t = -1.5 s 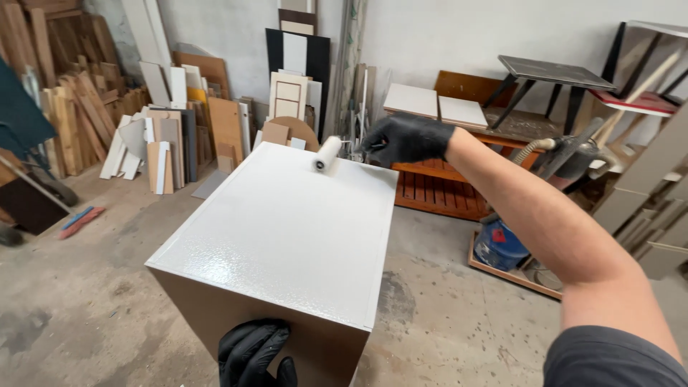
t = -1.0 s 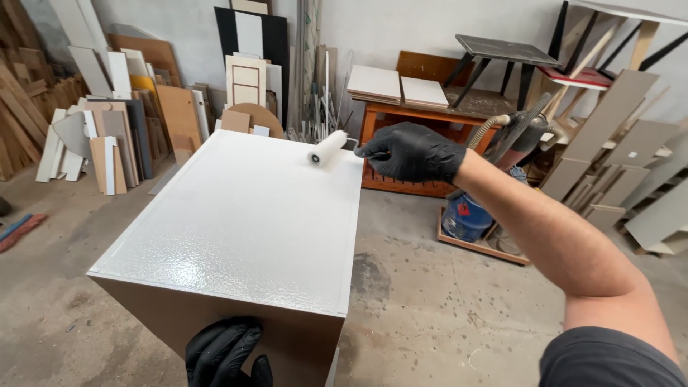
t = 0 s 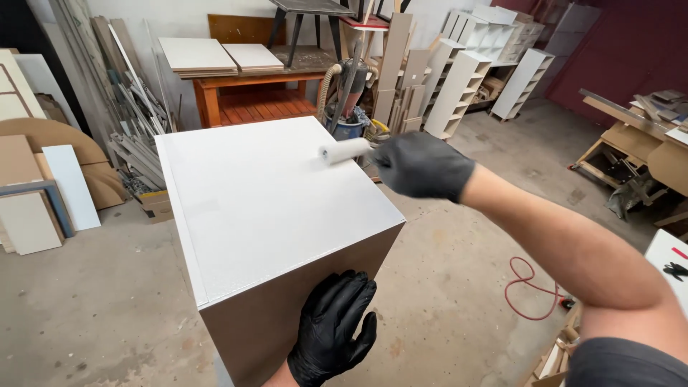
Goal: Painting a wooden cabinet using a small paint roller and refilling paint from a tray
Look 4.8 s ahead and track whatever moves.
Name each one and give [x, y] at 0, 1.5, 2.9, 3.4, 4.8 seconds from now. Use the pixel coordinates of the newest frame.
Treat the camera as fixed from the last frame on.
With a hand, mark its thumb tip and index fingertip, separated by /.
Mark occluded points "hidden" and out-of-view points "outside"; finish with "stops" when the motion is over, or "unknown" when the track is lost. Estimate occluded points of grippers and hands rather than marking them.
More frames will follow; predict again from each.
small white paint roller: [347, 151] [286, 239] [221, 234] [149, 132] [220, 239]
left hand: [368, 311]/[372, 286] [353, 327]/[352, 300] [321, 334]/[327, 309] [325, 333]/[327, 310] [320, 333]/[321, 331]
right hand: [381, 165]/[384, 174] [367, 279]/[332, 250] [271, 265]/[265, 261] [205, 143]/[209, 149] [276, 291]/[287, 284]

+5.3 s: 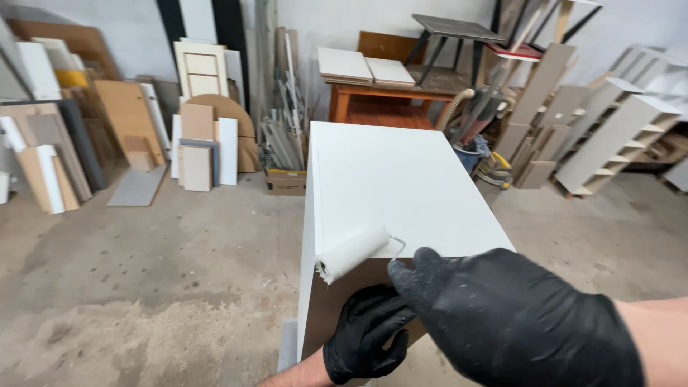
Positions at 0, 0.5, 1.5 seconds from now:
small white paint roller: [356, 254] [452, 113] [439, 134]
right hand: [431, 300]/[406, 281] [490, 115]/[475, 110] [468, 122]/[450, 123]

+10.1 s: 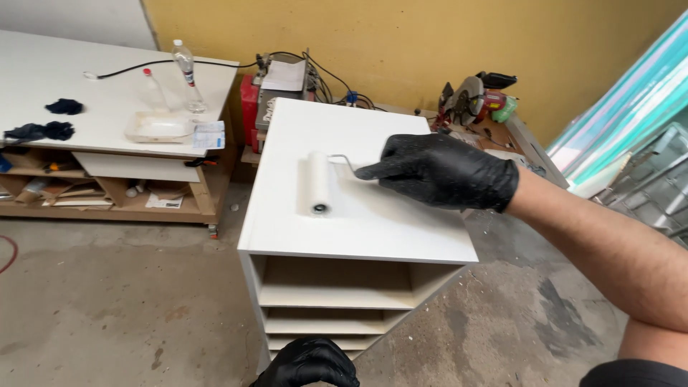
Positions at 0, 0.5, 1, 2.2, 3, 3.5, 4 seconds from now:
small white paint roller: [321, 181] [456, 217] [259, 217] [259, 249] [520, 279] [365, 328] outside
right hand: [384, 178]/[351, 176] [529, 224]/[498, 208] [298, 195]/[352, 194] [343, 235]/[296, 238] [618, 352]/[586, 306] outside/[404, 369] outside

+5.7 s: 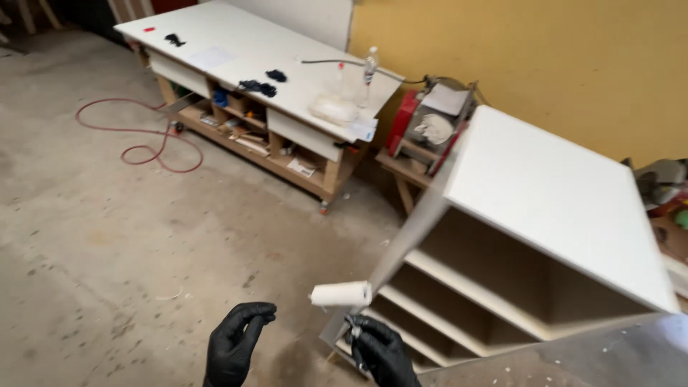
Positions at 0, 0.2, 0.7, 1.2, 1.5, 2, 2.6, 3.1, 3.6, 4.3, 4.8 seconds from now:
small white paint roller: hidden [275, 247] [257, 174] [318, 127] [336, 122] [338, 113] [341, 120] [337, 124] [345, 120] [331, 124] [346, 114]
left hand: [261, 318]/[273, 310] [187, 303]/[200, 291] [173, 213]/[183, 220] [239, 122]/[243, 120] [293, 96]/[295, 94] [316, 103]/[324, 91] [314, 108]/[325, 95] stops

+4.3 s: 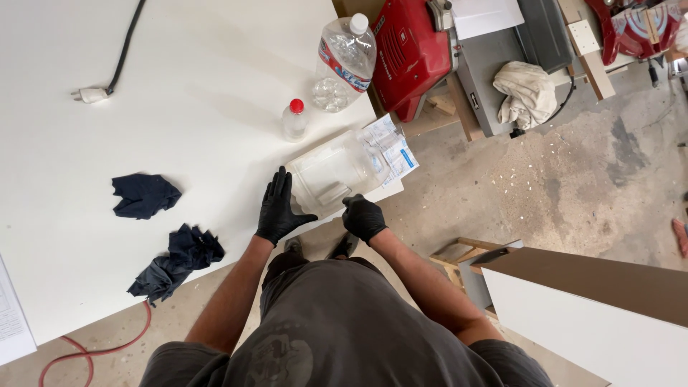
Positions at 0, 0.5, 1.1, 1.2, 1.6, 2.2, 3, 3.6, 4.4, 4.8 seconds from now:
small white paint roller: [334, 193] [355, 171] [347, 164] [351, 161] [331, 173] [352, 177] outside outside outside outside
left hand: [317, 219]/[289, 173] [319, 220]/[290, 173] [320, 218]/[290, 172] [320, 219]/[291, 173] [320, 219]/[291, 173] [320, 219]/[291, 172] outside outside outside outside
right hand: [344, 212]/[341, 202] [373, 184]/[372, 177] [364, 157]/[366, 158] [361, 157]/[364, 158] [347, 165]/[345, 165] [364, 180]/[364, 179] outside outside outside outside

